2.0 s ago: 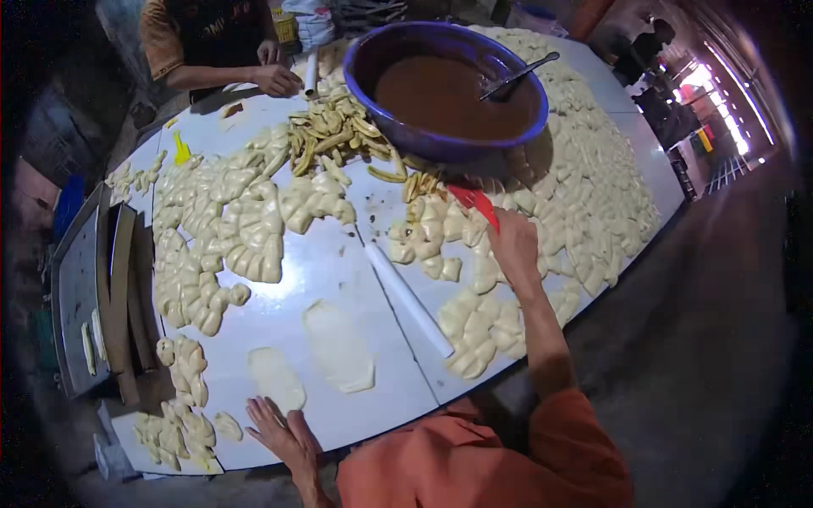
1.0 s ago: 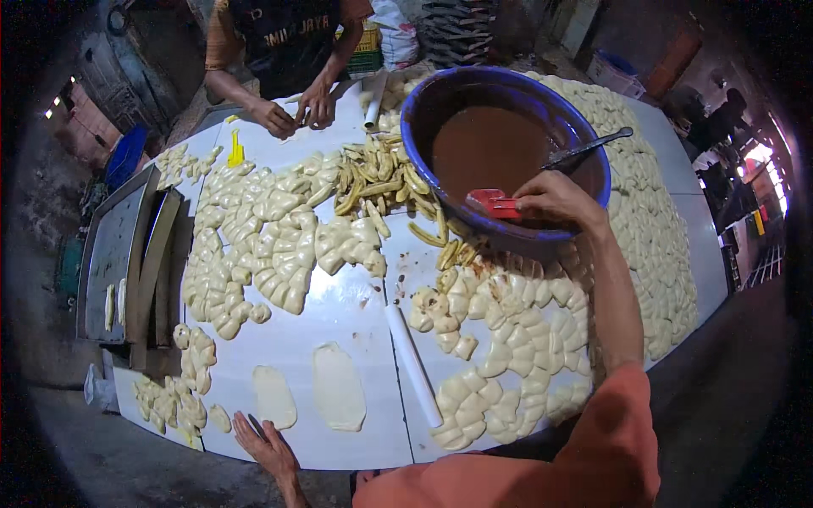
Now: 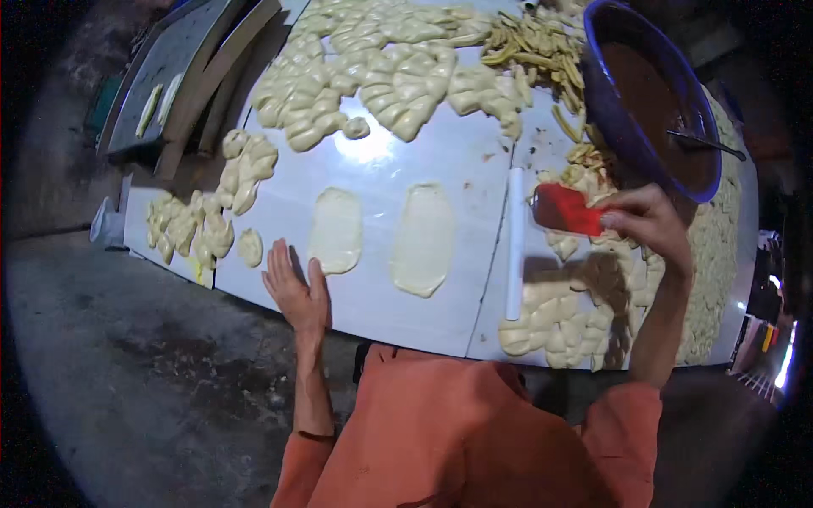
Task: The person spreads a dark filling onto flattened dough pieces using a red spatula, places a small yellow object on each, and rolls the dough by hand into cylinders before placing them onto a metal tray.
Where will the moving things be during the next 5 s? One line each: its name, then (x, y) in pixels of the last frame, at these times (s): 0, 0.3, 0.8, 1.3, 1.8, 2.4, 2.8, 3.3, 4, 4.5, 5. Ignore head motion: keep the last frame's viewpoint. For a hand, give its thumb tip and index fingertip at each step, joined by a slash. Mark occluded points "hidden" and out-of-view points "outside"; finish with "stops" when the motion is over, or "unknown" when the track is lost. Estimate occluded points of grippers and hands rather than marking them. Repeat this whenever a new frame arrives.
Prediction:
red spatula: (578, 216) (453, 258) (451, 251) (455, 249) (481, 238) (638, 130) (645, 145) (659, 141) (342, 241) (330, 242) (340, 241)
left hand: (313, 262)/(281, 241) (317, 262)/(284, 241) (323, 261)/(291, 239) (321, 262)/(290, 239) (306, 264)/(281, 244) (292, 268)/(270, 249) (292, 270)/(271, 252) (300, 267)/(279, 248) (319, 264)/(291, 240) (330, 264)/(297, 238) (328, 265)/(296, 239)
right hand: (601, 217)/(593, 209) (490, 264)/(488, 249) (491, 274)/(489, 258) (492, 264)/(493, 253) (508, 254)/(505, 243) (642, 140)/(644, 138) (651, 155)/(650, 160) (662, 153)/(658, 161) (397, 234)/(395, 223) (389, 252)/(383, 242) (397, 248)/(398, 238)

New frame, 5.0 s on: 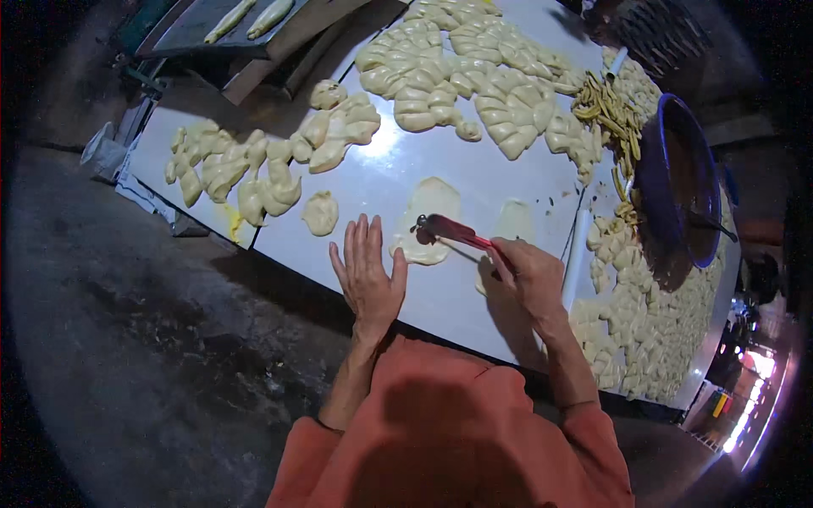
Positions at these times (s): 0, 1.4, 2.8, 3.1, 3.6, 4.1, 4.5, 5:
red spatula: (461, 234) (673, 205) (638, 204) (645, 245) (645, 245) (645, 245) (645, 245) (635, 224)
yellow banana slice: hidden hidden hidden hidden (619, 169) (594, 173) (563, 193) (563, 193)
left hand: (397, 253)/(374, 217) (373, 248)/(357, 218) (377, 257)/(355, 228) (371, 257)/(351, 230) (372, 261)/(358, 237) (377, 258)/(365, 237) (377, 254)/(367, 234) (526, 203)/(525, 185)
right hand: (496, 254)/(496, 245) (669, 227)/(671, 222) (625, 211)/(634, 206) (610, 149)/(616, 145) (609, 183)/(614, 182) (592, 187)/(587, 188) (591, 193)/(589, 195) (630, 244)/(634, 248)

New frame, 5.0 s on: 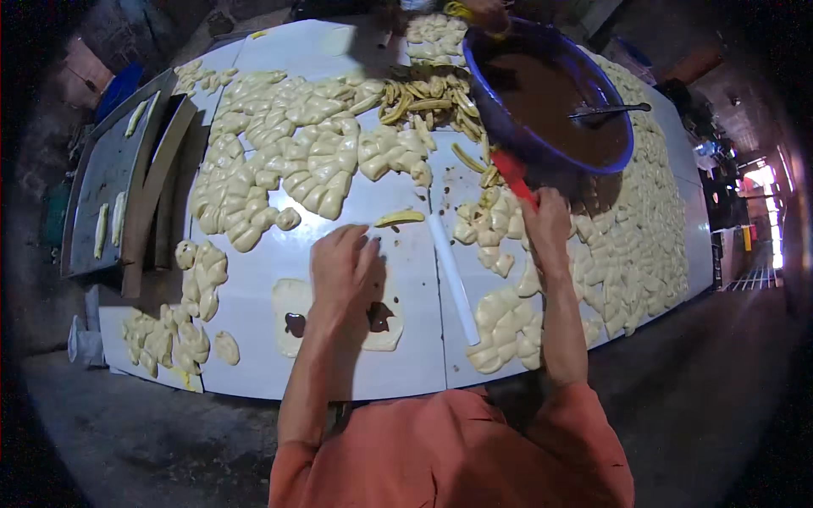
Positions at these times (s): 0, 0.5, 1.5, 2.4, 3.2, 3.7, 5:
red spatula: (517, 182) (416, 218) (504, 203) (506, 216) stops
flattened dough piece: (384, 311) (384, 311) (384, 311) (384, 311) (380, 301) (378, 291) (379, 286)
yellow banana slice: (399, 217) (399, 218) (327, 278) (298, 331) stops
small cut banana piece: hidden hidden (424, 215) (383, 317) (384, 322) hidden hidden
left hand: (375, 247)/(368, 229) (394, 225)/(391, 213) (319, 290)/(323, 273) (325, 347)/(321, 327) (377, 346)/(372, 339) (368, 332)/(374, 314) (362, 322)/(369, 305)
right hand: (529, 201)/(538, 201) (432, 250)/(435, 234) (490, 227)/(505, 204) (397, 326)/(391, 313) (406, 341)/(406, 330) (402, 328)/(397, 309) (397, 317)/(392, 302)

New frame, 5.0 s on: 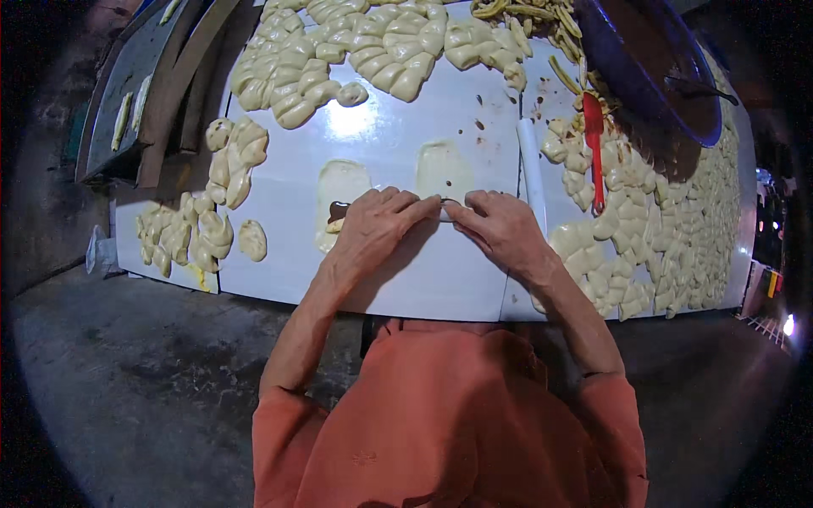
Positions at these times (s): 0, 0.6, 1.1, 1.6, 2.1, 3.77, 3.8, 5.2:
flattened dough piece: (443, 187) (442, 179) (438, 172) (434, 163) (436, 166) (428, 153) (426, 160) (367, 217)
flattened dough piece: (340, 201) (340, 201) (340, 201) (340, 201) (340, 201) (340, 201) (340, 201) (297, 205)
left hand: (415, 226)/(426, 207) (408, 213)/(425, 194) (417, 205)/(423, 193) (421, 189)/(425, 171) (437, 202)/(426, 145) (420, 169)/(422, 160) (423, 182)/(424, 173) (340, 235)/(342, 216)
right hand: (458, 226)/(455, 208) (459, 210)/(459, 195) (470, 198)/(472, 183) (462, 184)/(458, 159) (448, 195)/(455, 146) (469, 171)/(461, 152) (472, 184)/(464, 165) (366, 234)/(360, 213)

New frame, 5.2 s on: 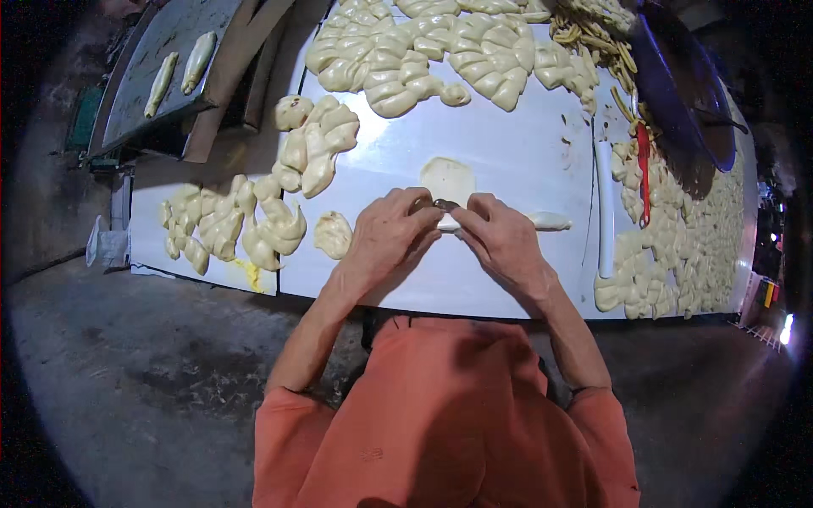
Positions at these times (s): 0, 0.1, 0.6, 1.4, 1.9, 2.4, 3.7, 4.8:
flattened dough piece: (447, 197) (449, 197) (449, 193) (449, 192) (450, 181) (449, 174) (519, 175) (534, 199)
left hand: (434, 235)/(440, 215) (434, 231)/(438, 215) (423, 228)/(428, 210) (444, 228)/(434, 159) (423, 199)/(429, 184) (422, 190)/(430, 173) (497, 184)/(496, 173) (508, 222)/(503, 213)
right hand: (463, 235)/(459, 213) (463, 233)/(463, 219) (467, 228)/(469, 210) (462, 216)/(468, 164) (476, 204)/(477, 186) (474, 196)/(470, 168) (545, 185)/(538, 174) (552, 225)/(551, 212)

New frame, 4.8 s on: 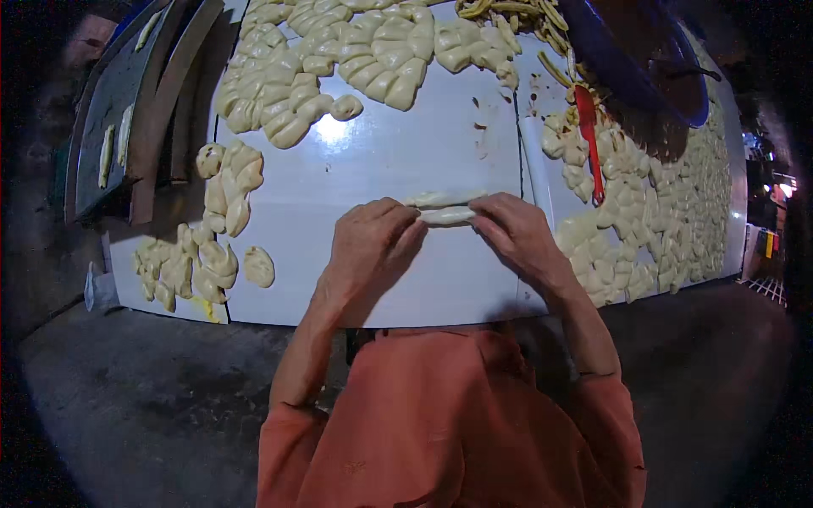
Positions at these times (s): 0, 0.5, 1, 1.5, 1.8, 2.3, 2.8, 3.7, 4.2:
flattened dough piece: (447, 217) (459, 207) (429, 215) (81, 202) (81, 172) (97, 164) (95, 166) stops
flattened dough piece: (445, 199) (458, 195) (445, 195) (102, 176) (87, 166) (101, 160) (96, 164) (86, 171) (86, 171)
left hand: (422, 227)/(416, 219) (430, 217)/(435, 184) (414, 220)/(412, 202) (117, 196)/(106, 183) (100, 181)/(97, 177) (112, 170)/(108, 168) (95, 185)/(81, 181) (167, 323)/(154, 312) (218, 300)/(203, 274)
right hand: (479, 222)/(477, 207) (475, 218)/(480, 185) (473, 205)/(472, 188) (136, 139)/(131, 127) (101, 135)/(97, 133) (116, 134)/(111, 138) (113, 212)/(97, 213) (369, 286)/(385, 233) (392, 262)/(435, 211)

